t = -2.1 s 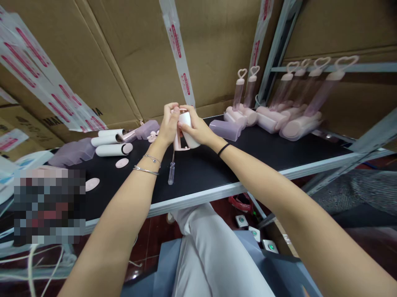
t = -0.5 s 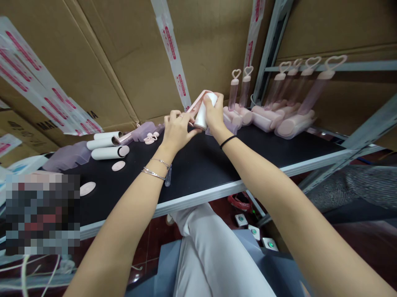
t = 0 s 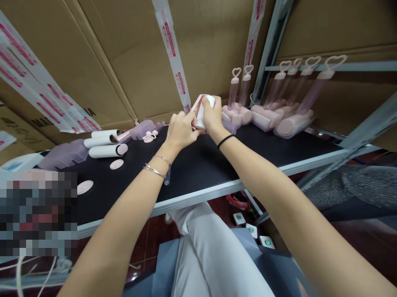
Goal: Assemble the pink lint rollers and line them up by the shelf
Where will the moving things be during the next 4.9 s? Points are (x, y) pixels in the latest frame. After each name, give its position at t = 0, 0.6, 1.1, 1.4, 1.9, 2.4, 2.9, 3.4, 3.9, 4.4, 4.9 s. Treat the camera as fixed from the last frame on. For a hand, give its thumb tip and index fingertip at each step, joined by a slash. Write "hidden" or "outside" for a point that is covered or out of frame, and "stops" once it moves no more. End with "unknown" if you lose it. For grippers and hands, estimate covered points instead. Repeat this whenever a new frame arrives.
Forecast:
white lint roll: (203, 113) (207, 112) (198, 113) (196, 115) (189, 128) (200, 128) (200, 129) (194, 133) (192, 133) (191, 129) (195, 127)
pink roller frame: (196, 107) (203, 104) (192, 108) (191, 111) (181, 127) (192, 127) (191, 128) (184, 132) (182, 131) (182, 126) (186, 124)
heart-topped translucent handle: hidden hidden hidden hidden (161, 126) (168, 125) (165, 126) (160, 123) (157, 121) (151, 115) (154, 111)
left hand: (201, 132)/(195, 126) (206, 129)/(201, 111) (194, 127)/(184, 112) (190, 122)/(182, 114) (167, 136)/(162, 133) (148, 113)/(145, 111) (138, 110)/(137, 110) (139, 106)/(126, 103) (134, 100)/(132, 105) (144, 100)/(154, 109) (148, 94)/(157, 104)
right hand: (205, 94)/(205, 96) (213, 93)/(208, 94) (204, 96)/(201, 95) (200, 103)/(206, 99) (180, 126)/(183, 108) (190, 113)/(197, 111) (185, 105)/(186, 115) (181, 115)/(184, 120) (181, 112)/(185, 115) (182, 103)/(183, 111) (188, 98)/(186, 110)

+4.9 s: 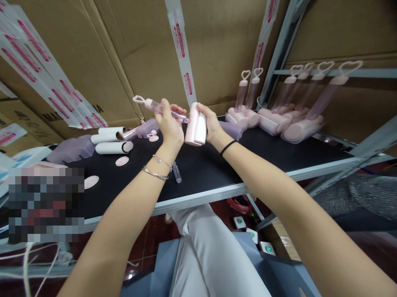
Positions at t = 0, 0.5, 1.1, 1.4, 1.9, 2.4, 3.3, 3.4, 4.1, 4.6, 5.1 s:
white lint roll: (201, 128) (205, 125) (205, 121) (187, 113) (191, 117) (187, 119) (197, 121) (195, 121) hidden hidden hidden
pink roller frame: (192, 124) (197, 121) (197, 114) (176, 111) (182, 115) (178, 116) (188, 117) (187, 116) (196, 134) (200, 135) (202, 136)
heart-topped translucent handle: (162, 110) (167, 109) (170, 115) (156, 123) (158, 120) (152, 119) (160, 117) (158, 114) (190, 107) (196, 105) (196, 105)
translucent purple roller cover: (231, 130) (231, 130) (231, 130) (223, 132) (200, 113) (200, 121) (198, 122) (196, 121) (197, 144) (199, 144) (201, 144)
left hand: (158, 93)/(166, 103) (170, 99)/(174, 103) (192, 108)/(191, 112) (176, 104)/(180, 110) (181, 108)/(181, 116) (174, 109)/(171, 117) (186, 114)/(180, 116) (187, 115)/(179, 115) (203, 130)/(195, 130) (205, 129)/(203, 132) (204, 128)/(198, 136)
right hand: (196, 98)/(193, 111) (199, 96)/(197, 106) (201, 94)/(200, 103) (213, 124)/(217, 118) (200, 97)/(203, 106) (200, 107)/(204, 112) (198, 108)/(199, 113) (198, 108)/(196, 113) (195, 117)/(194, 104) (192, 113)/(196, 115) (192, 115)/(197, 119)

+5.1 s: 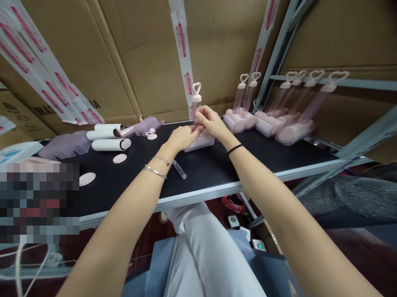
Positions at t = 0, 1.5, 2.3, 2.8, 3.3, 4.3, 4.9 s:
pink roller frame: (201, 135) (218, 116) (216, 117) (220, 119) stops
heart-topped translucent handle: (197, 105) (225, 95) stops
translucent purple roller cover: (200, 143) (215, 122) (214, 122) (218, 125) stops
heart-topped translucent handle: (157, 128) (156, 129) (184, 129) (188, 128) (185, 129) stops
white lint roll: (109, 144) (109, 144) (109, 144) (109, 144) (109, 144) (109, 144) (171, 121)
round pink end cap: (87, 178) (87, 178) (87, 178) (87, 178) (88, 179) (152, 161) (152, 161)
left hand: (203, 127)/(197, 135) (166, 136)/(155, 131) (179, 137)/(180, 135) (192, 138)/(192, 134) (95, 176)/(95, 173) unknown
right hand: (192, 114)/(196, 118) (216, 127)/(220, 109) (214, 125)/(214, 116) (207, 120)/(209, 128) (208, 125)/(207, 125) (204, 138)/(202, 136) (204, 136)/(203, 137)

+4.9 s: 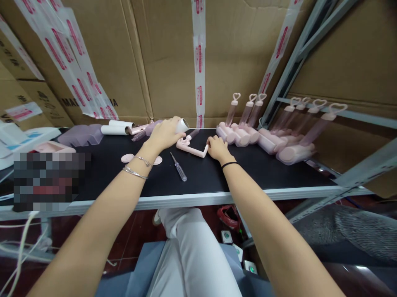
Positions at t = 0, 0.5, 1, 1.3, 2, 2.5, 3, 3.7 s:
white lint roll: (180, 126) (168, 128) (166, 138) (166, 138) (166, 141) (164, 144) stops
pink roller frame: (193, 150) (198, 156) stops
round pink end cap: (158, 160) (158, 160) (158, 160) (157, 160) (162, 118) (164, 128) stops
left hand: (183, 134)/(180, 122) (175, 130)/(168, 119) (163, 137)/(157, 130) (161, 164)/(159, 159) (154, 109)/(162, 110) (157, 120)/(161, 121) (150, 113)/(160, 117) (131, 107)/(145, 114)
right hand: (208, 144)/(207, 145) (209, 143)/(207, 146) (209, 139)/(207, 144) (190, 133)/(189, 135) (166, 134)/(178, 119) (160, 140)/(163, 123) (162, 142)/(162, 124) (162, 140)/(159, 121)

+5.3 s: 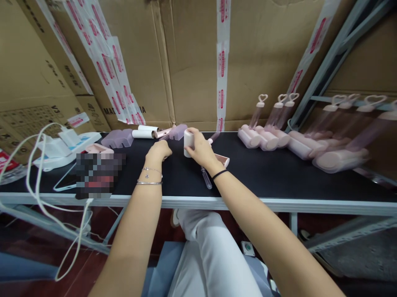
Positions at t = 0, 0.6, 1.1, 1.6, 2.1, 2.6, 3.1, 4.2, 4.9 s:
white lint roll: (189, 144) (201, 133) (200, 134) (207, 129) (195, 137) (199, 133) stops
round pink end cap: (189, 132) (208, 124) (209, 124) (219, 123) (202, 129) (207, 125) (212, 128) stops
round pink end cap: hidden (186, 162) (186, 140) (192, 135) (186, 145) (187, 140) (184, 138) stops
right hand: (188, 146)/(187, 130) (200, 135)/(207, 120) (199, 133)/(209, 117) (205, 130)/(220, 118) (191, 137)/(203, 126) (193, 133)/(207, 119) (195, 131)/(207, 121) (196, 131)/(209, 121) (195, 132)/(207, 124)

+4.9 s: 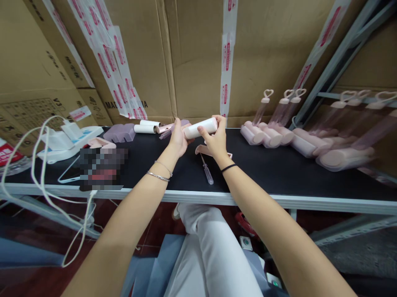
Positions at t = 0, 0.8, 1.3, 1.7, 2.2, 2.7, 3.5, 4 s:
white lint roll: (202, 128) (206, 128) (215, 124) (198, 122) (186, 122) (198, 130) (192, 123) (186, 123)
pink roller frame: (212, 152) (212, 152) (212, 152) (212, 152) (209, 146) (213, 130) (202, 121) (195, 123)
round pink end cap: (215, 124) (222, 126) (232, 121) (203, 110) (184, 109) (202, 117) (194, 108) (188, 110)
round pink end cap: (186, 133) (190, 129) (199, 127) hidden hidden hidden hidden hidden
left hand: (175, 116)/(194, 123) (185, 119)/(193, 116) (187, 134)/(188, 134) (202, 136)/(197, 120) (198, 122)/(188, 122) (207, 126)/(202, 126) (194, 114)/(197, 124) unknown
right hand: (198, 127)/(211, 118) (211, 119)/(216, 122) (220, 116)/(232, 116) (208, 120)/(209, 112) (209, 143)/(213, 142) (211, 117)/(207, 119) (199, 119)/(200, 129) (191, 119)/(192, 128)

